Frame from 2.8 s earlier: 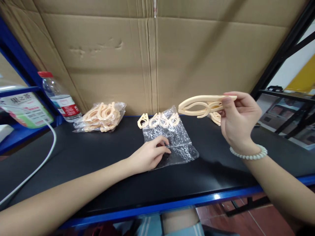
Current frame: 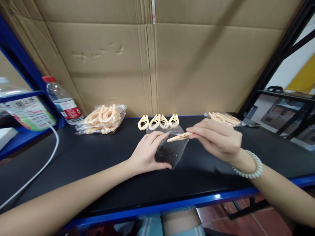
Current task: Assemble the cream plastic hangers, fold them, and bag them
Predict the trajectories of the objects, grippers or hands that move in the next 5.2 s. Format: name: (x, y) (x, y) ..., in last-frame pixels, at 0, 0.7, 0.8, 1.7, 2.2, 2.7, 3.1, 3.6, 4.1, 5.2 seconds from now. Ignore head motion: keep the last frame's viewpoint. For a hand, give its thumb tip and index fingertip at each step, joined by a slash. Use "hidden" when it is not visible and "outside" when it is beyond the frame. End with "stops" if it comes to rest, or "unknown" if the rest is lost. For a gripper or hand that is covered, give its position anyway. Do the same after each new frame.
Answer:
cream folding plastic hanger: (180, 137) (175, 132) (175, 133) (179, 140) stops
cream folding plastic hanger: (174, 121) (174, 121) (174, 121) (182, 124) (205, 128) (192, 167) (169, 149) (159, 139) stops
clear plastic bag: (170, 147) (169, 150) (170, 150) (175, 155) (175, 153) (176, 156) (176, 151) (173, 147) (174, 149) (177, 154)
left hand: (172, 168)/(172, 134) (176, 174)/(176, 139) (176, 172)/(176, 140) (159, 162)/(164, 165) (161, 162)/(169, 165) (163, 159)/(174, 157) (160, 161)/(175, 153) (160, 158)/(174, 151) (160, 159)/(169, 161) (161, 160)/(167, 165)
right hand: (194, 135)/(186, 134) (176, 143)/(175, 143) (174, 145)/(175, 147) (190, 124)/(183, 122) (213, 127)/(210, 125) (204, 175)/(195, 170) (170, 165)/(164, 161) (170, 162)/(164, 156) (174, 118)/(164, 117) unknown

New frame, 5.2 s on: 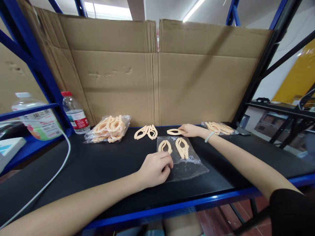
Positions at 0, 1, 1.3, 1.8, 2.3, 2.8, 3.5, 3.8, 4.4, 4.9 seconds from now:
cream folding plastic hanger: hidden (190, 160) (185, 149) (182, 148) stops
cream folding plastic hanger: (152, 132) (152, 132) (152, 132) (152, 132) (152, 132) (152, 132) (160, 134) (172, 132) (202, 135) (199, 175)
left hand: (166, 166)/(171, 169) (168, 160)/(176, 157) (167, 160)/(177, 159) (168, 160)/(177, 158) (168, 162)/(177, 161) (168, 166)/(175, 170) (168, 168)/(174, 172) (168, 166)/(174, 171) (169, 165)/(176, 167) (171, 166)/(173, 166)

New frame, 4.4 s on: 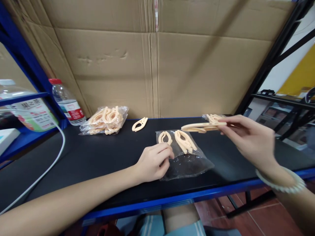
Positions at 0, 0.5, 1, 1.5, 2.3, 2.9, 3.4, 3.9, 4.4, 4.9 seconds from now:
cream folding plastic hanger: (204, 127) (198, 173) (178, 150) (165, 141) stops
cream folding plastic hanger: (140, 124) (140, 124) (140, 124) (140, 124) (140, 125) (157, 125) (186, 118) (194, 160) (179, 140) (179, 140)
clear plastic bag: (182, 155) (181, 153) (178, 153) (179, 152) (181, 155) (181, 155) (181, 154) (180, 153) (179, 151) (179, 148)
left hand: (166, 158)/(173, 160) (168, 159)/(171, 160) (169, 155)/(172, 155) (169, 157)/(171, 159) (165, 160)/(171, 161) (166, 158)/(171, 160) (166, 158)/(173, 163) (167, 155)/(180, 149) (162, 151)/(173, 146) (161, 164)/(161, 167)
right hand: (221, 123)/(221, 121) (233, 205)/(220, 191) (186, 167)/(180, 164) (175, 158)/(168, 155) (153, 121)/(143, 118) (165, 119)/(163, 121) (199, 113)/(196, 111) (220, 186)/(202, 180) (200, 148)/(192, 147) (202, 154)/(204, 157)

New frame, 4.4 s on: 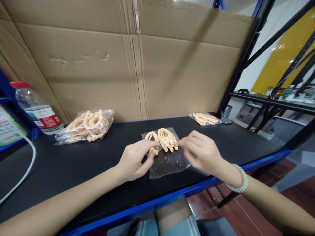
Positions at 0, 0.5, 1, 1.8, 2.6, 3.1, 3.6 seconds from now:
cream folding plastic hanger: (152, 142) (152, 142) (151, 163) (145, 172) (147, 172) (144, 178) (86, 146)
cream folding plastic hanger: (166, 140) (166, 140) (169, 159) (164, 168) (167, 169) (166, 174) (109, 138)
clear plastic bag: (165, 152) (166, 149) (166, 163) (160, 173) (165, 174) (162, 179) (97, 139)
left hand: (149, 154)/(159, 147) (149, 166)/(149, 169) (146, 175)/(142, 170) (133, 207)/(145, 197) (135, 216)/(144, 201) (122, 214)/(133, 205) (45, 119)/(54, 122)
right hand: (185, 146)/(178, 146) (188, 152)/(190, 155) (189, 157)/(193, 154) (197, 178)/(179, 173) (200, 184)/(188, 182) (201, 181)/(190, 186) (115, 113)/(110, 107)

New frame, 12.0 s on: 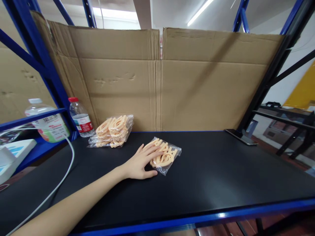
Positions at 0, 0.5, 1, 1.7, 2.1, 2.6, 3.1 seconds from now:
left hand: (155, 174)/(164, 154) (157, 169)/(164, 155) (156, 164)/(164, 154) (154, 150)/(154, 143) stops

